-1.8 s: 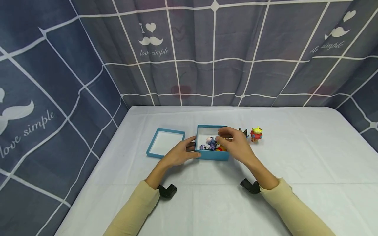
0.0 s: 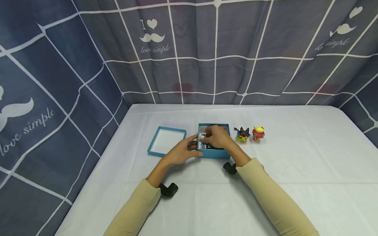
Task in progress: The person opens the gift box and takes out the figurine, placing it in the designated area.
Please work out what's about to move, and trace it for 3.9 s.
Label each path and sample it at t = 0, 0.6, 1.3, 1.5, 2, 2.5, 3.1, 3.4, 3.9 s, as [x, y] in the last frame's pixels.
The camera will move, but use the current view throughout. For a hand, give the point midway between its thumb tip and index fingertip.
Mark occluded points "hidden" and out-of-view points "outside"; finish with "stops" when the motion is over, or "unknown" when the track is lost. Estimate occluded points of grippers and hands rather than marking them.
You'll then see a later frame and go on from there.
blue donkey figurine: [204, 136] [203, 137] [203, 136] [203, 133] [204, 131] [205, 127] [205, 125] [206, 125] [212, 122]
right hand: [202, 135] [201, 135] [200, 135] [202, 132] [202, 130] [203, 126] [204, 124] [205, 124] [210, 122]

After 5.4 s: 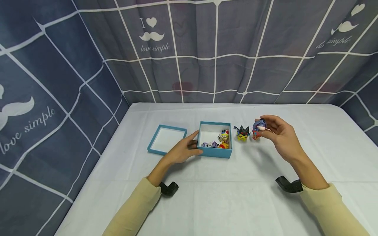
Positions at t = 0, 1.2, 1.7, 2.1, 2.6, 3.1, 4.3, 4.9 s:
blue donkey figurine: [259, 126] [274, 133] [272, 134] stops
right hand: [259, 125] [274, 134] [272, 135] [272, 136] [270, 138] [270, 138] [269, 135] [269, 135]

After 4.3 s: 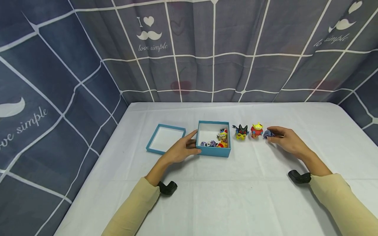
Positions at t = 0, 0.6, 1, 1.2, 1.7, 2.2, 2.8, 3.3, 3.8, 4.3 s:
right hand: [267, 134] [268, 134] [271, 130] [274, 127] [261, 126] [235, 136] [212, 141] [206, 139] [203, 135] [204, 132]

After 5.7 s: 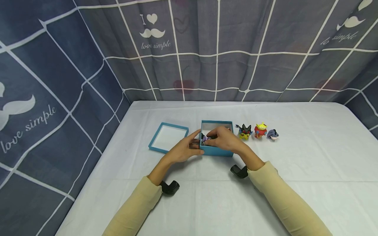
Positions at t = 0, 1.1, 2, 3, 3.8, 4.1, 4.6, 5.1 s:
black and purple figurine: [207, 139] [208, 137] [212, 134] [244, 139] [247, 144] stops
right hand: [203, 142] [205, 135] [211, 133] [243, 140] [246, 144] stops

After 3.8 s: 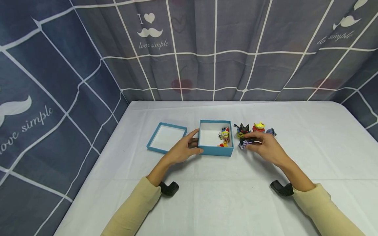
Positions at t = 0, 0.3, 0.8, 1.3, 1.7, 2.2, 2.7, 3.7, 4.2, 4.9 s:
yellow bear figurine in red shirt: [223, 145] [223, 145] [223, 145] [223, 145] [223, 145] [223, 145] [223, 145] [217, 143] [214, 141] [209, 140]
right hand: [244, 143] [245, 143] [245, 143] [245, 143] [245, 142] [249, 136] [225, 140] [206, 136] [210, 130] [206, 133]

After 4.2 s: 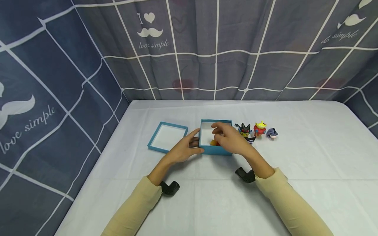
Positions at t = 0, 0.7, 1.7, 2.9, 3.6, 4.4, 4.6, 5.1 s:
yellow bear figurine in red shirt: [215, 142] [210, 141] [207, 140] [207, 136] [209, 132] [208, 129] [209, 129] [211, 128]
right hand: [211, 132] [207, 135] [206, 138] [204, 138] [203, 134] [204, 131] [205, 131] [207, 129]

